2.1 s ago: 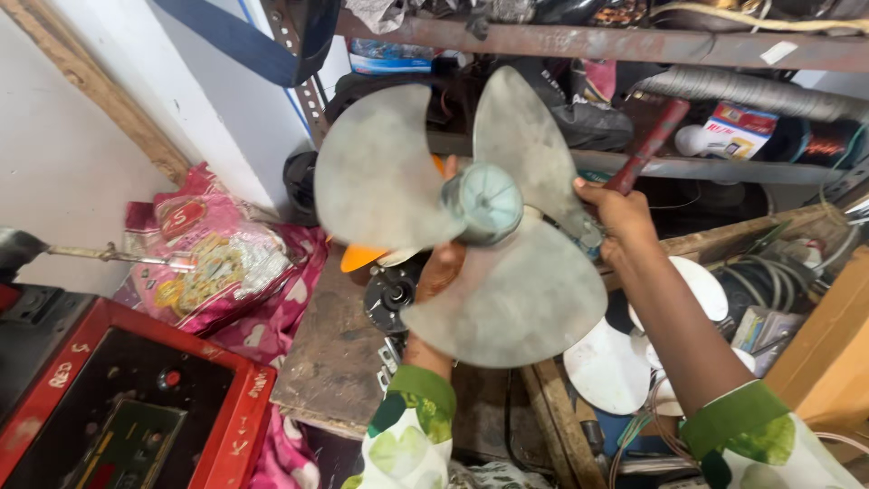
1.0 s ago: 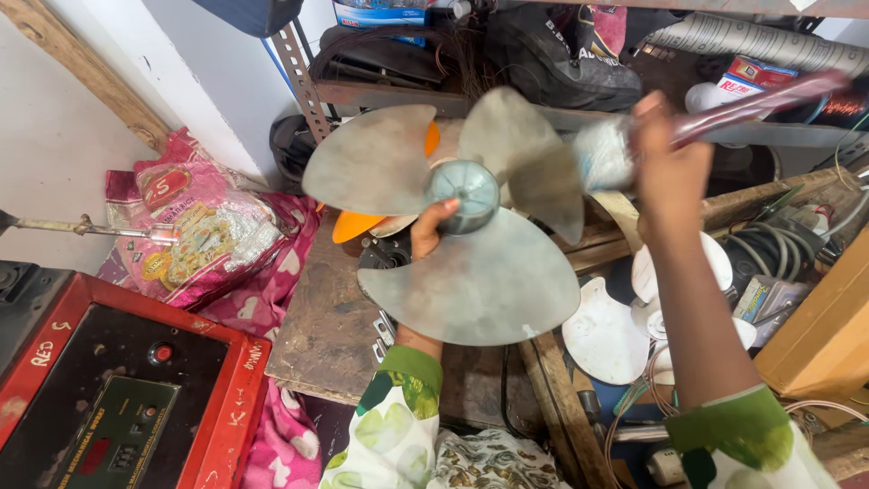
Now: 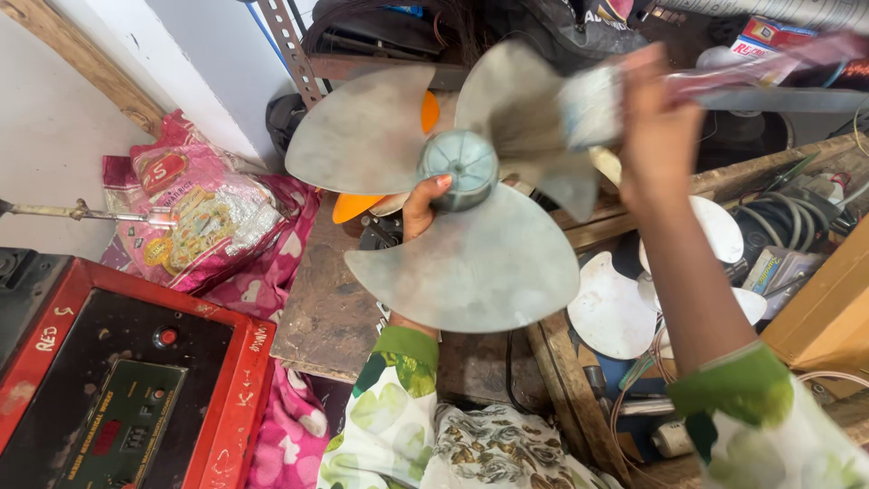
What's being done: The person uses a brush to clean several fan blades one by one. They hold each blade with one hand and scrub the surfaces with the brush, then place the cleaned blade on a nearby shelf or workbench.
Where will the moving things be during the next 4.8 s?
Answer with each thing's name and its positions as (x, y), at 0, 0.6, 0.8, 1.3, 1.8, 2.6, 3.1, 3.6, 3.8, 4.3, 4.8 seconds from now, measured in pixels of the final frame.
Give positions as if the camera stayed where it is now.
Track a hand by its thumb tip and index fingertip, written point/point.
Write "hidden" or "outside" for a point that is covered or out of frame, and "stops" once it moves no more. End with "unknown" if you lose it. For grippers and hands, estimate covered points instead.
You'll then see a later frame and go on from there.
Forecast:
gray translucent three-blade fan: (458, 170) (463, 218) (456, 216) (436, 244) (454, 282) (419, 306) (350, 322) (381, 393) (375, 412) (401, 374) (382, 377)
red-handled paintbrush: (633, 98) (623, 119) (667, 95) (645, 158) (669, 161) (670, 238) (729, 330) (561, 363) (537, 326) (641, 355) (593, 373)
left hand: (444, 177)/(476, 146) (456, 225)/(512, 177) (427, 226)/(462, 178) (410, 248)/(461, 210) (435, 279)/(487, 248) (383, 318)/(441, 271) (309, 355)/(376, 257) (316, 390)/(385, 289) (309, 401)/(376, 296) (304, 413)/(351, 299) (275, 440)/(313, 312)
right hand: (647, 52)/(643, 67) (583, 109)/(622, 90) (656, 57)/(652, 73) (622, 118)/(641, 132) (604, 138)/(641, 127) (620, 205)/(626, 215) (647, 298)/(689, 322) (587, 368)/(560, 333) (501, 348)/(530, 318) (556, 359)/(583, 338) (529, 405)/(565, 389)

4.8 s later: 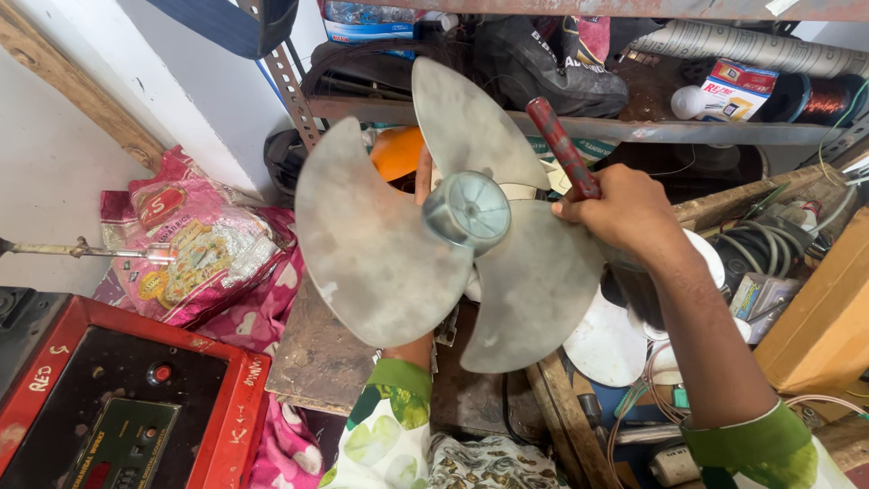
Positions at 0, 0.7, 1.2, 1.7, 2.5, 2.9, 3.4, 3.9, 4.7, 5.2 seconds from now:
gray translucent three-blade fan: (470, 212) (431, 209) (434, 206) (426, 208) (417, 204) (438, 208) (450, 229) (429, 216) (419, 231) (415, 241)
red-handled paintbrush: (587, 187) (676, 122) (657, 117) (682, 75) (587, 85) (591, 75) (629, 90) (621, 154) (517, 254) (500, 273)
left hand: (430, 230)/(424, 181) (429, 224)/(409, 170) (431, 218)/(435, 163) (426, 211)/(440, 163) (413, 221)/(445, 179) (422, 223)/(463, 187) (441, 239)/(451, 195) (409, 217)/(458, 186) (409, 228)/(437, 202) (404, 243)/(417, 200)
right hand: (555, 214)/(573, 210) (631, 95)/(652, 112) (621, 92)/(625, 89) (671, 32)/(635, 49) (545, 70)/(546, 56) (536, 55)/(539, 38) (547, 100)/(564, 70) (575, 135)/(593, 103) (495, 248)/(500, 217) (492, 253)/(493, 225)

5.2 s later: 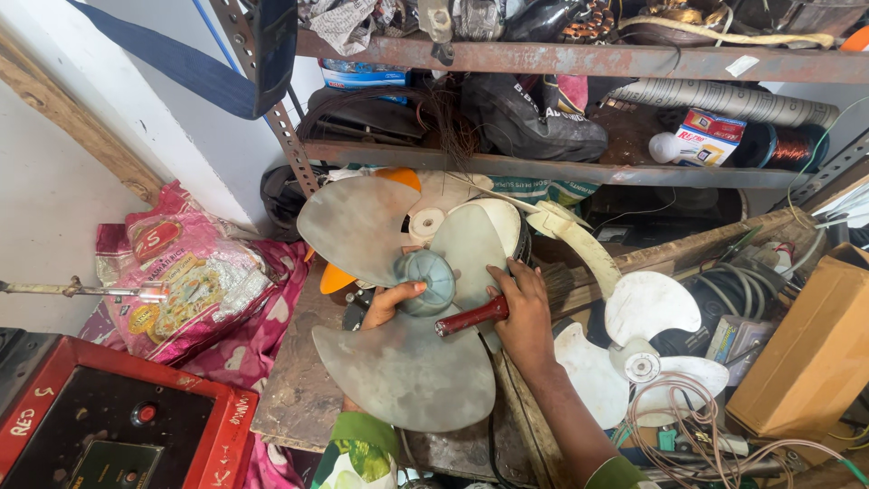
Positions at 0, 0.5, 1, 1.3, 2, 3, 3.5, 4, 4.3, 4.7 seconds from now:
gray translucent three-blade fan: (425, 283) (427, 277) (427, 276) (428, 274) (428, 272) (420, 229) (428, 206) (481, 220) (498, 220) (478, 257)
red-handled paintbrush: (497, 308) (500, 304) (499, 303) (500, 302) (500, 300) (516, 318) (596, 272) (631, 276) (623, 286) (613, 283)
left hand: (418, 286)/(427, 249) (420, 281)/(430, 245) (421, 279)/(441, 251) (421, 278)/(439, 251) (422, 274)/(442, 250) (394, 221)/(419, 210) (384, 220)/(387, 193) (390, 232)/(426, 216) (423, 245)/(438, 222) (432, 261)/(442, 221)
right hand: (490, 291)/(490, 267) (495, 285)/(493, 261) (496, 286)/(492, 261) (497, 285)/(492, 259) (498, 282)/(493, 257) (499, 318)/(473, 273) (550, 248)/(541, 232) (619, 234)/(587, 227) (612, 240)/(579, 235) (592, 241)/(555, 243)

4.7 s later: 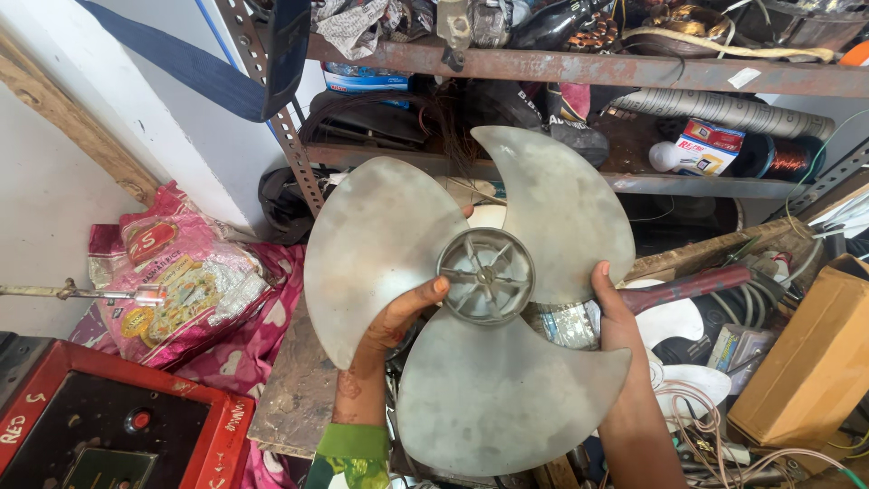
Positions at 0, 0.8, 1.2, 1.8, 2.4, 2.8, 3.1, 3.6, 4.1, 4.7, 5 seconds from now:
gray translucent three-blade fan: (485, 276) (433, 266) (440, 263) (427, 273) (454, 286) (466, 313) (466, 314) (464, 313) (467, 313) (471, 319) (471, 320)
red-handled paintbrush: (622, 306) (716, 303) (668, 284) (602, 230) (607, 244) (620, 247) (597, 270) (598, 307) (595, 311) (600, 265) (588, 229)
left hand: (440, 282)/(449, 238) (409, 264)/(426, 239) (410, 261)/(434, 243) (402, 276)/(417, 271) (426, 281)/(438, 285) (448, 305)/(459, 311) (455, 299)/(458, 303) (451, 295)/(452, 302) (453, 295)/(460, 304) (458, 304)/(464, 307) (457, 306)/(460, 309)
right hand: (602, 263)/(562, 262) (809, 289)/(671, 247) (671, 255)/(650, 252) (584, 198)/(583, 202) (575, 236)/(587, 239) (593, 223)/(586, 229) (567, 252)/(567, 251) (565, 301)/(568, 282) (557, 311)/(569, 296) (570, 267)/(583, 250) (551, 235)/(560, 217)

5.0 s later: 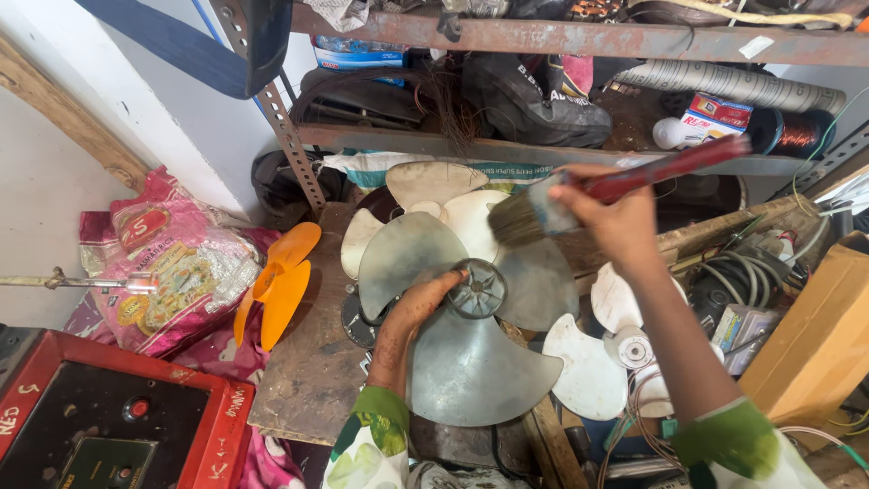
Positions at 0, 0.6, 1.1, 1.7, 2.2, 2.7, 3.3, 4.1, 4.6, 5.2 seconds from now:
gray translucent three-blade fan: (475, 289) (476, 289) (478, 293) (474, 299) (477, 300) (475, 301) (477, 302) (498, 264) (503, 256) (509, 258)
red-handled paintbrush: (595, 192) (555, 204) (583, 185) (575, 212) (592, 226) (577, 214) (506, 220) (607, 158) (640, 165) (649, 194)
left hand: (461, 275)/(464, 279) (464, 275)/(468, 283) (465, 278)/(463, 274) (462, 286)/(465, 286) (463, 286)/(463, 286) (461, 286)/(461, 284) (462, 288)/(464, 284) (497, 256)/(472, 237) (504, 247)/(480, 228) (515, 248)/(484, 223)
right hand: (557, 199)/(566, 181) (523, 209)/(536, 187) (553, 184)/(564, 178) (541, 206)/(562, 190) (559, 217)/(569, 206) (542, 210)/(561, 202) (489, 238)/(487, 206) (545, 167)/(568, 128) (573, 167)/(592, 114) (593, 196)/(601, 167)

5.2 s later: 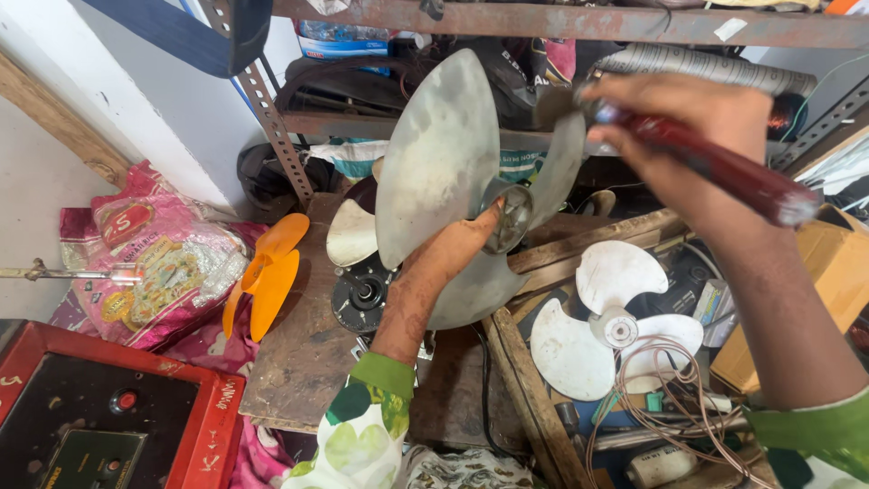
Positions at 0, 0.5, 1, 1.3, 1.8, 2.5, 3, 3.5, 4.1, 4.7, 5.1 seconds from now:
gray translucent three-blade fan: (501, 217) (467, 231) (479, 232) (471, 236) (463, 244) (482, 130) (459, 214) (453, 222) (469, 238) (485, 258) (485, 263)
red-handled paintbrush: (635, 126) (575, 250) (609, 178) (569, 244) (548, 212) (531, 57) (559, 154) (579, 164) (601, 142) (553, 214) (610, 222)
left hand: (507, 205)/(476, 186) (462, 211)/(447, 230) (473, 221)/(454, 238) (465, 222)/(443, 236) (452, 224)/(443, 235) (508, 96)/(499, 104) (456, 198)/(449, 199) (444, 209)/(442, 212) (459, 227)/(456, 221) (453, 214)/(448, 223) (455, 215)/(452, 226)
right hand: (583, 133)/(591, 102) (534, 278)/(523, 250) (561, 190)/(560, 156) (527, 260)/(518, 234) (508, 220)/(506, 187) (487, 70)/(519, 55) (526, 162)/(530, 147) (553, 157)/(567, 130) (571, 140)/(571, 114) (527, 205)/(531, 184) (576, 207)/(587, 185)

